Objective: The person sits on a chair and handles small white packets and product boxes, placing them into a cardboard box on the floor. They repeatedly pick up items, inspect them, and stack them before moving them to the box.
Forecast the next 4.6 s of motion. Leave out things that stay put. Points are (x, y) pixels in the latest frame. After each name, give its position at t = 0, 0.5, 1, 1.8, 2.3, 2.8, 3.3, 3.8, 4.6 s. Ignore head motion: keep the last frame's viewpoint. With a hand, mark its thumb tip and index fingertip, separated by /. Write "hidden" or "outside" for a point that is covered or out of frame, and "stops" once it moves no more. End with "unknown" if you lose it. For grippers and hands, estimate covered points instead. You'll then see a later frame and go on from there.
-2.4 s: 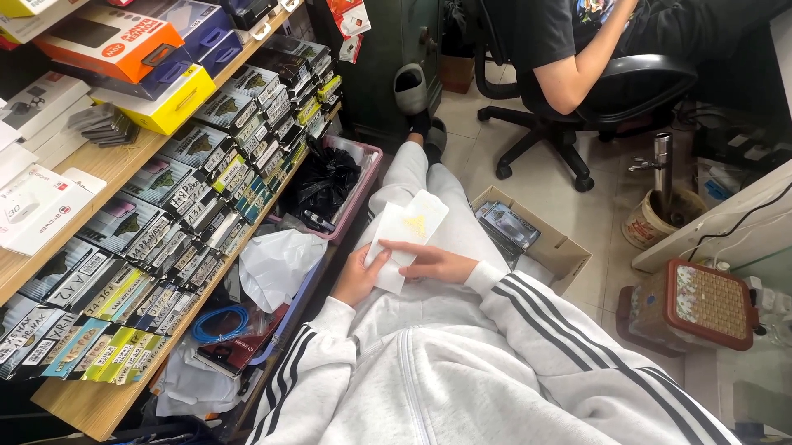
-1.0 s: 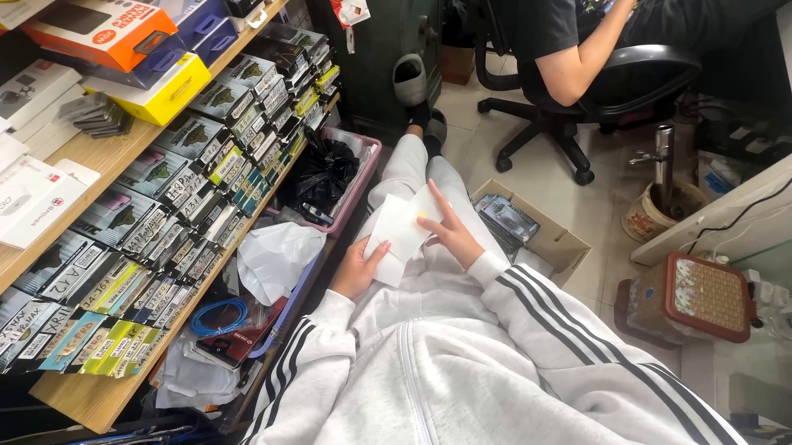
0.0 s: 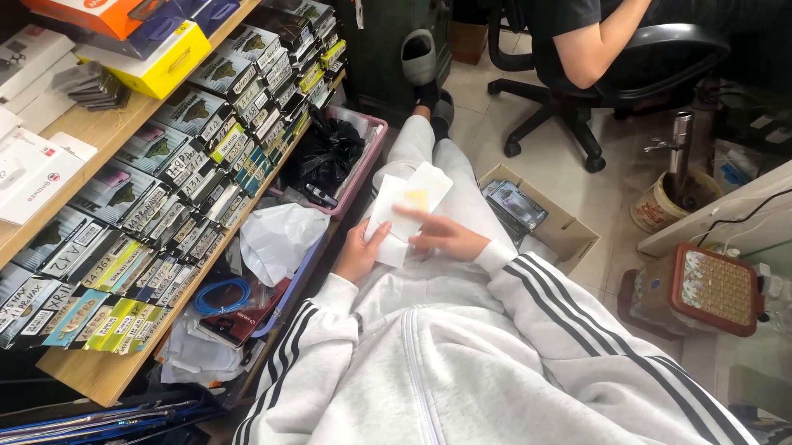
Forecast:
white paper sleeve: (395, 220) (397, 224) (391, 220) (398, 225) (397, 225) (396, 222) (389, 235) (397, 235) (409, 238)
screen protector with yellow logo: (423, 192) (425, 196) (419, 190) (426, 198) (432, 195) (424, 191) (415, 210) (454, 165) (435, 188)
left hand: (390, 221)/(391, 233) (394, 222)/(394, 232) (385, 216)/(387, 228) (394, 221)/(394, 232) (395, 222)/(395, 232) (395, 219)/(393, 230) (378, 219)/(386, 228) (390, 229)/(391, 231) (405, 226)/(409, 224)
right hand: (408, 244)/(393, 209) (427, 203)/(436, 163) (407, 252)/(385, 230) (423, 205)/(434, 165) (413, 226)/(402, 196) (432, 197)/(438, 180) (413, 213)/(408, 209) (455, 175)/(453, 166) (426, 201)/(423, 191)

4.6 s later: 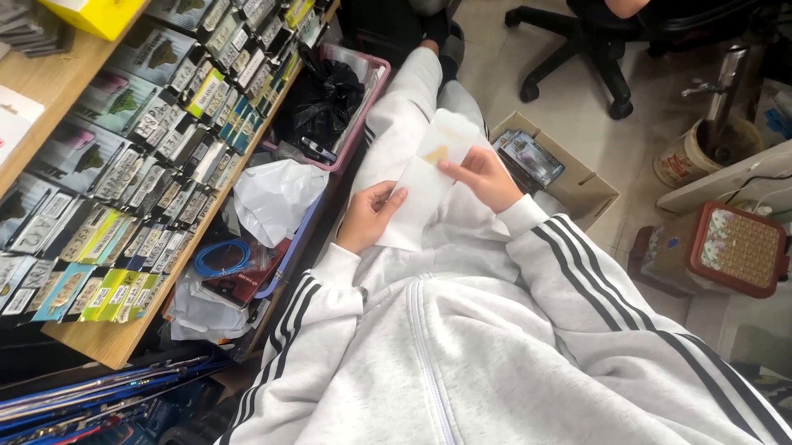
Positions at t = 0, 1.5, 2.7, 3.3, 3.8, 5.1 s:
white paper sleeve: (412, 204) (420, 120) (424, 121) (426, 119) (427, 126) (432, 133)
dark screen protectors in translucent sleeves: hidden (540, 210) (531, 216) (532, 213) (519, 211) (463, 128)
left hand: (408, 192)/(412, 187) (414, 109)/(412, 115) (419, 113)/(416, 117) (420, 112)/(416, 116) (416, 119)/(417, 118) (433, 109)/(447, 116)
right hand: (431, 164)/(428, 152) (529, 207)/(552, 213) (544, 225)/(553, 220) (547, 223)/(549, 210) (538, 224)/(532, 211) (477, 130)/(465, 124)

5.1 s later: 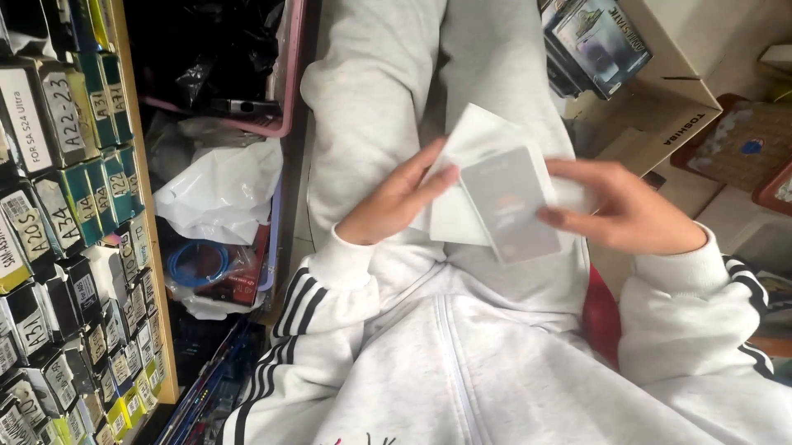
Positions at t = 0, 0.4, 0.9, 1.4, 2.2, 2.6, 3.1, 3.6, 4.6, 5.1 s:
white paper sleeve: (455, 213) (430, 231) (410, 187) (391, 144) hidden hidden hidden hidden hidden hidden
dark screen protectors in translucent sleeves: (510, 204) (525, 166) (488, 126) (461, 161) (438, 158) (448, 153) (453, 155) (444, 166) hidden hidden
white screen protector packet: hidden hidden hidden hidden hidden hidden hidden (671, 54) (427, 173) (428, 180)
left hand: (456, 170)/(477, 138) (456, 176)/(484, 141) (438, 188)/(463, 189) (449, 172)/(462, 147) (426, 165)/(466, 131) (436, 150)/(477, 132) (441, 146)/(477, 128) (418, 155)/(473, 127) (423, 146)/(444, 92) (397, 118)/(460, 112)
right hand: (537, 215)/(512, 173) (566, 141)/(582, 119) (566, 134)/(561, 136) (518, 161)/(524, 160) (515, 124)/(527, 105) (514, 110)/(526, 81) (511, 110)/(510, 111) (687, 66)/(676, 81) (470, 144)/(475, 118) (583, 163)/(587, 126)

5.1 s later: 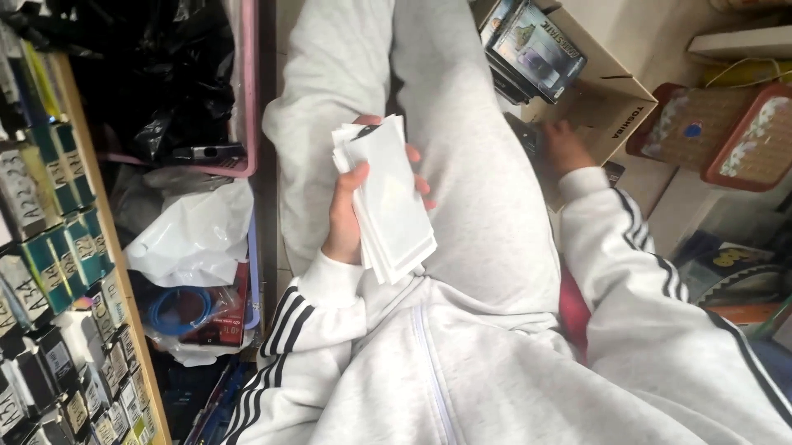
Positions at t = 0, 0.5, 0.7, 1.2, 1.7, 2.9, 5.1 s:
white screen protector packet: (389, 200) (404, 193) (408, 199) (402, 211) (421, 198) (435, 190) (430, 199)
red and black product box: (613, 173) (613, 173) (613, 173) (613, 173) (613, 173) (631, 180) hidden
blue Airbag screen protector box: (526, 136) (514, 132) (513, 136) (522, 142) (495, 111) stops
left hand: (351, 147)/(411, 134) (385, 151)/(400, 120) (394, 154)/(408, 124) (383, 164)/(398, 130) (409, 151)/(412, 124) (426, 149)/(428, 123) (419, 155)/(432, 127)
right hand: (544, 162)/(542, 127) (540, 178)/(505, 130) (528, 170)/(517, 120) (516, 172)/(531, 134) (589, 205)/(605, 209) (668, 212)/(624, 200) unknown

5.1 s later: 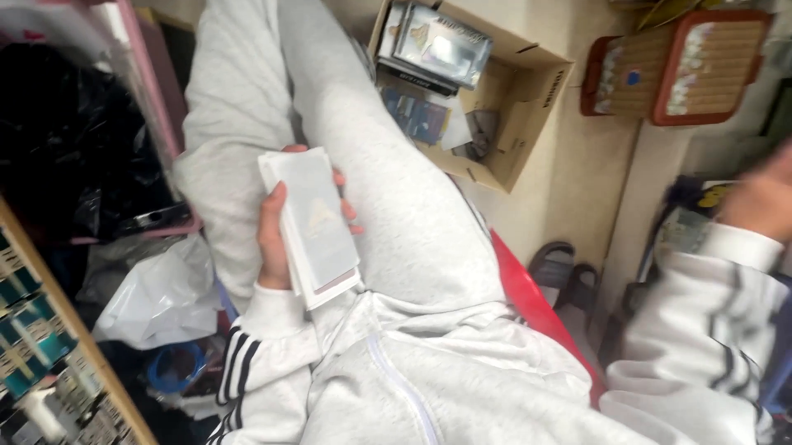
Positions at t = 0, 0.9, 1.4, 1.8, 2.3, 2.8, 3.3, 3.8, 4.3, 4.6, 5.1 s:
white screen protector packet: (314, 222) (297, 212) (290, 216) (259, 220) (171, 253) (175, 243) (136, 262) (187, 214) (189, 203) (177, 235) (183, 322)
blue Airbag screen protector box: (415, 115) (418, 118) (436, 118) (492, 82) (316, 219) (325, 220) (303, 222) (280, 200) (278, 212) (267, 257) (298, 327)
left hand: (280, 185)/(304, 153) (265, 175)/(293, 146) (258, 177)/(296, 153) (201, 198)/(233, 156) (94, 262)/(106, 208) (97, 259)/(111, 201) (126, 273)/(88, 241) (166, 233)/(166, 170) (189, 231)/(171, 196) (182, 263)/(173, 241) (198, 353)/(184, 321)

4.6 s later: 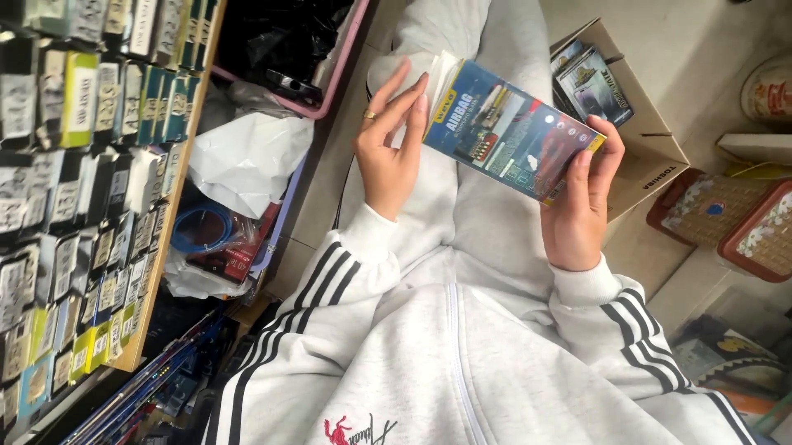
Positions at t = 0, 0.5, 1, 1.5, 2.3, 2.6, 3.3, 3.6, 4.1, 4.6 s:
white screen protector packet: (439, 79) (426, 140) hidden hidden hidden hidden hidden hidden hidden hidden
blue Airbag screen protector box: (511, 131) (508, 199) (487, 221) (452, 233) (471, 283) (469, 294) (484, 300) (492, 308) (447, 321) outside
left hand: (421, 105)/(428, 83) (408, 175)/(413, 143) (381, 186)/(407, 157) (388, 191)/(394, 161) (415, 237)/(433, 205) (415, 246)/(435, 221) (441, 267)/(461, 243) (446, 289)/(449, 253) (441, 358)/(442, 345) outside
right hand: (586, 152)/(591, 124) (595, 225)/(598, 188) (566, 267)/(569, 242) (491, 254)/(496, 236) (480, 301)/(481, 269) (477, 317)/(479, 283) (481, 303)/(483, 274) (496, 305)/(504, 277) (480, 305)/(487, 278) (504, 292)/(497, 279)

